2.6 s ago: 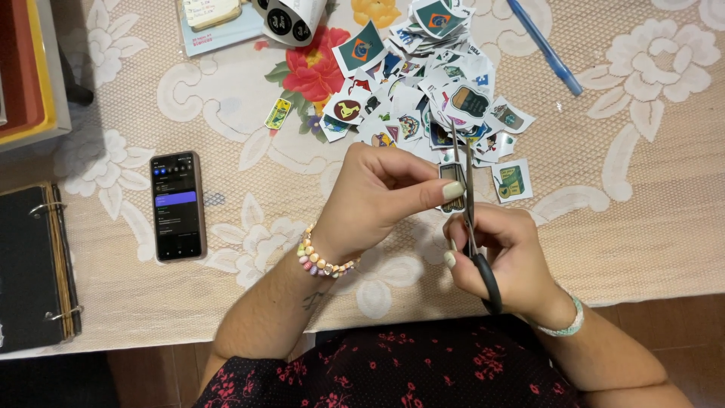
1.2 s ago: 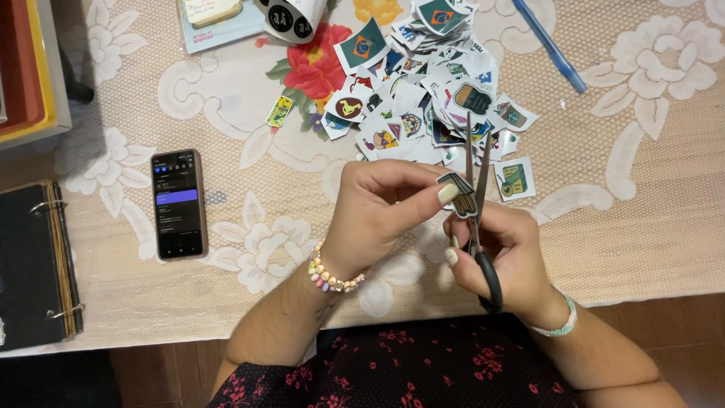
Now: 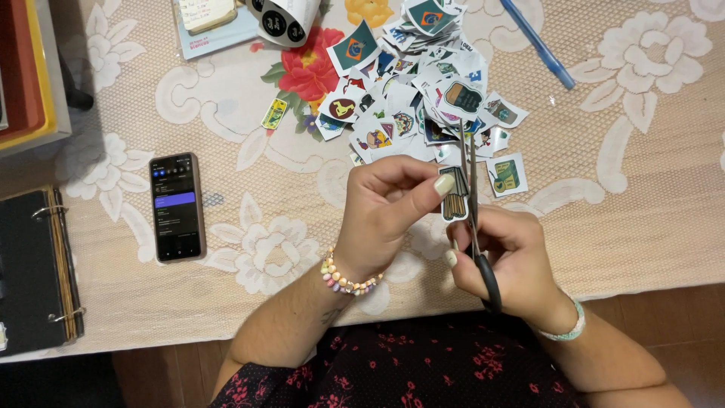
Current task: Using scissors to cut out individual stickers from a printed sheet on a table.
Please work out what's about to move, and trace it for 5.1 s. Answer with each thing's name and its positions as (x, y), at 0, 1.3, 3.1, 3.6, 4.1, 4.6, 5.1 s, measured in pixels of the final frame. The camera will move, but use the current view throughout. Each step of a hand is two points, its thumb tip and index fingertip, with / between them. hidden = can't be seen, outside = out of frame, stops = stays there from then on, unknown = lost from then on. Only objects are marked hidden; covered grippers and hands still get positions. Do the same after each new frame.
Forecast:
black-handled scissors: (473, 230) (621, 195) (629, 100) (625, 100) (623, 100) (615, 84) (606, 87)
dark green and brown sticker: (454, 193) (629, 155) (440, 196) (271, 128) (273, 115) stops
left hand: (445, 182)/(446, 177) (625, 146)/(622, 151) (437, 188)/(438, 181) (269, 118)/(271, 126) (367, 137)/(371, 111) (385, 195)/(373, 137) (381, 182)/(356, 180)
right hand: (442, 254)/(462, 254) (585, 231)/(590, 221) (603, 87)/(612, 75) unknown

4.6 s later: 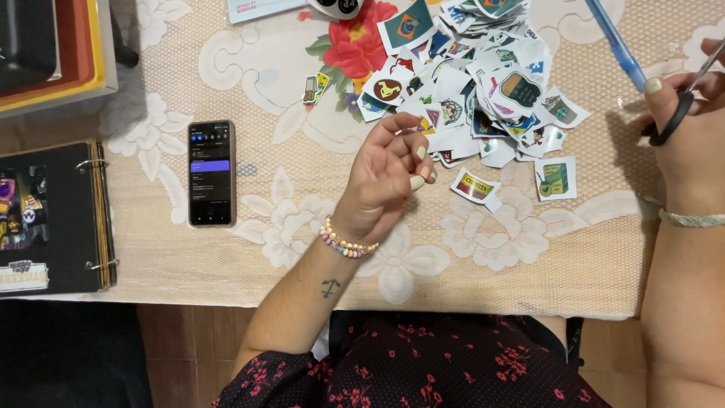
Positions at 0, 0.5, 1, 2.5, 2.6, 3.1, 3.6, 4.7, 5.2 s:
black-handled scissors: (690, 91) (678, 93) (674, 92) (509, 184) (511, 188) (474, 225) (473, 222) (474, 227) (475, 228)
yellow and red CHOTITA sticker: (476, 188) (476, 188) (480, 190) (443, 196) (436, 192) (444, 194) stops
left hand: (420, 186)/(416, 124) (413, 171)/(388, 166) (478, 197)/(476, 179) (453, 198)/(449, 189) (447, 188)/(446, 185) (453, 189)/(456, 191) (454, 194)/(457, 193) stops
right hand: (658, 76)/(697, 50) (641, 85)/(688, 55) (638, 89)/(684, 59) (463, 200)/(492, 187) (459, 211)/(490, 195) (436, 249)/(456, 241) (434, 241)/(455, 237) (439, 243)/(458, 241) (438, 245)/(458, 246)

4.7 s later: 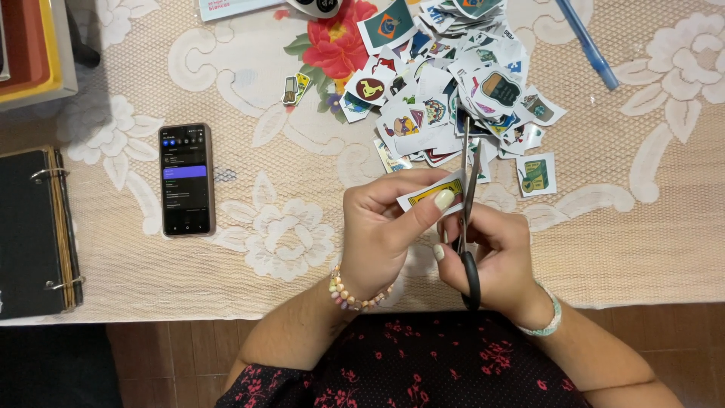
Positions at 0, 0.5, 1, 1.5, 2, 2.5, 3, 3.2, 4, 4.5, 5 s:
black-handled scissors: (464, 224) (466, 225) (467, 224) (470, 225) (470, 223) (488, 169) (522, 82) (529, 83) (537, 96) (523, 97) (491, 100)
yellow and red CHOTITA sticker: (434, 197) (433, 196) (435, 197) (439, 205) (440, 206) (452, 158) (484, 43) (493, 53) (491, 59) (471, 40) (432, 11)
left hand: (444, 198)/(441, 192) (448, 195)/(443, 189) (447, 197)/(444, 193) (453, 206)/(449, 201) (453, 209)/(450, 204) (465, 166)/(467, 142) (499, 47)/(503, 28) (508, 58)/(514, 46) (502, 63)/(503, 75) (480, 51)/(483, 45) (446, 27)/(448, 0)
right hand: (430, 242)/(449, 239) (430, 243)/(449, 244) (436, 247)/(453, 246) (439, 247)/(458, 247) (443, 246)/(461, 247) (457, 200)/(474, 201) (471, 121)/(489, 110) (472, 120)/(485, 100) (473, 134)/(503, 139) (468, 137)/(491, 139) (448, 158)/(464, 155)

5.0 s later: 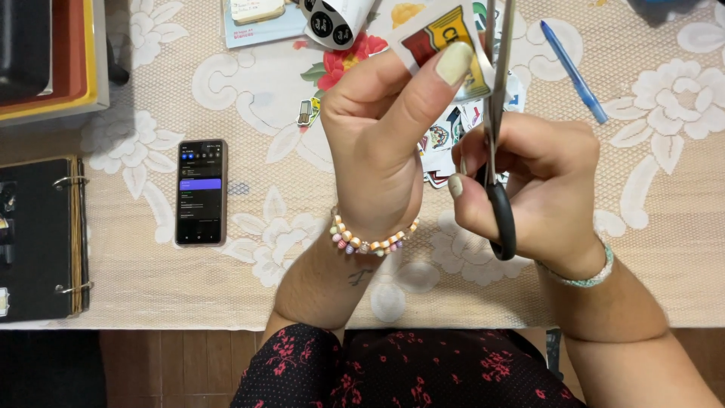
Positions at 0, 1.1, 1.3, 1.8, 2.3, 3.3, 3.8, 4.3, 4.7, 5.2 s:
yellow and red CHOTITA sticker: (446, 53) (453, 62) (452, 65) (466, 67) (463, 66) (466, 72) (479, 79) (487, 87) (469, 102) (471, 108)
left hand: (458, 66)/(460, 46) (448, 59)/(451, 73) (448, 60)/(449, 80) (459, 70)/(462, 77) (460, 65)/(462, 89) (466, 69)/(463, 100) (478, 75)/(471, 114) (484, 85)/(481, 113) (464, 78)/(466, 54) (469, 77)/(474, 65)

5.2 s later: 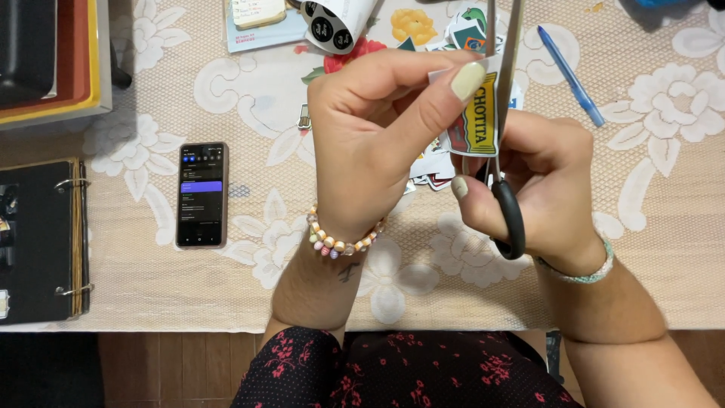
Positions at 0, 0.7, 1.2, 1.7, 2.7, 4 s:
black-handled scissors: (497, 136) (504, 135) (514, 132) (510, 131) (509, 129) (489, 131)
yellow and red CHOTITA sticker: (469, 111) (480, 112) (491, 112) (482, 111) (468, 66) (441, 60)
left hand: (467, 80)/(472, 69) (476, 86)/(478, 72) (479, 90)/(483, 74) (476, 83)/(479, 68) (459, 81)/(466, 49) (461, 64)/(463, 48)
right hand: (454, 175)/(469, 172) (460, 168)/(470, 164) (463, 164)/(475, 161) (460, 166)/(473, 162) (465, 166)/(484, 167) (446, 179)/(465, 177)

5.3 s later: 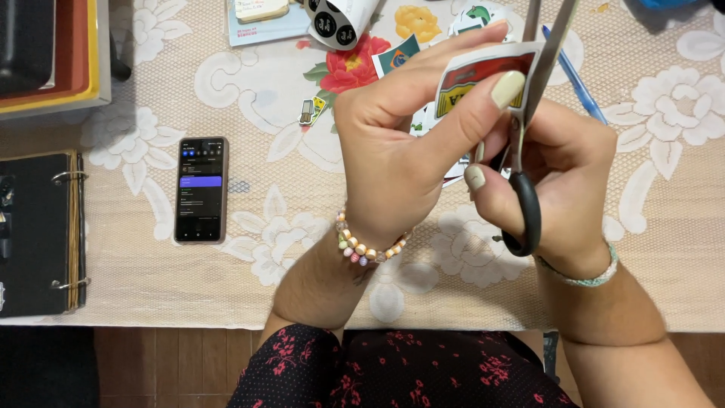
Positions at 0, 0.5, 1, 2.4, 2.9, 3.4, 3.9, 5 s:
black-handled scissors: (520, 126) (525, 124) (529, 122) (491, 135) (487, 141) (489, 139) stops
yellow and red CHOTITA sticker: (485, 82) (489, 84) (494, 87) (447, 59) (444, 62) (454, 67) (460, 71) (453, 71)
left hand: (502, 88)/(508, 81) (511, 91)/(510, 108) (517, 96)/(512, 123) (445, 51)/(452, 53) (448, 49)/(455, 78) (458, 61)/(459, 75) (467, 67)/(465, 80) (443, 50)/(455, 44)
right hand: (468, 162)/(488, 162) (471, 155)/(495, 161) (477, 149)/(500, 153) (452, 179)/(469, 180) (452, 190)/(466, 187) (455, 188)/(470, 188) (453, 182)/(475, 184) (453, 176)/(468, 178)

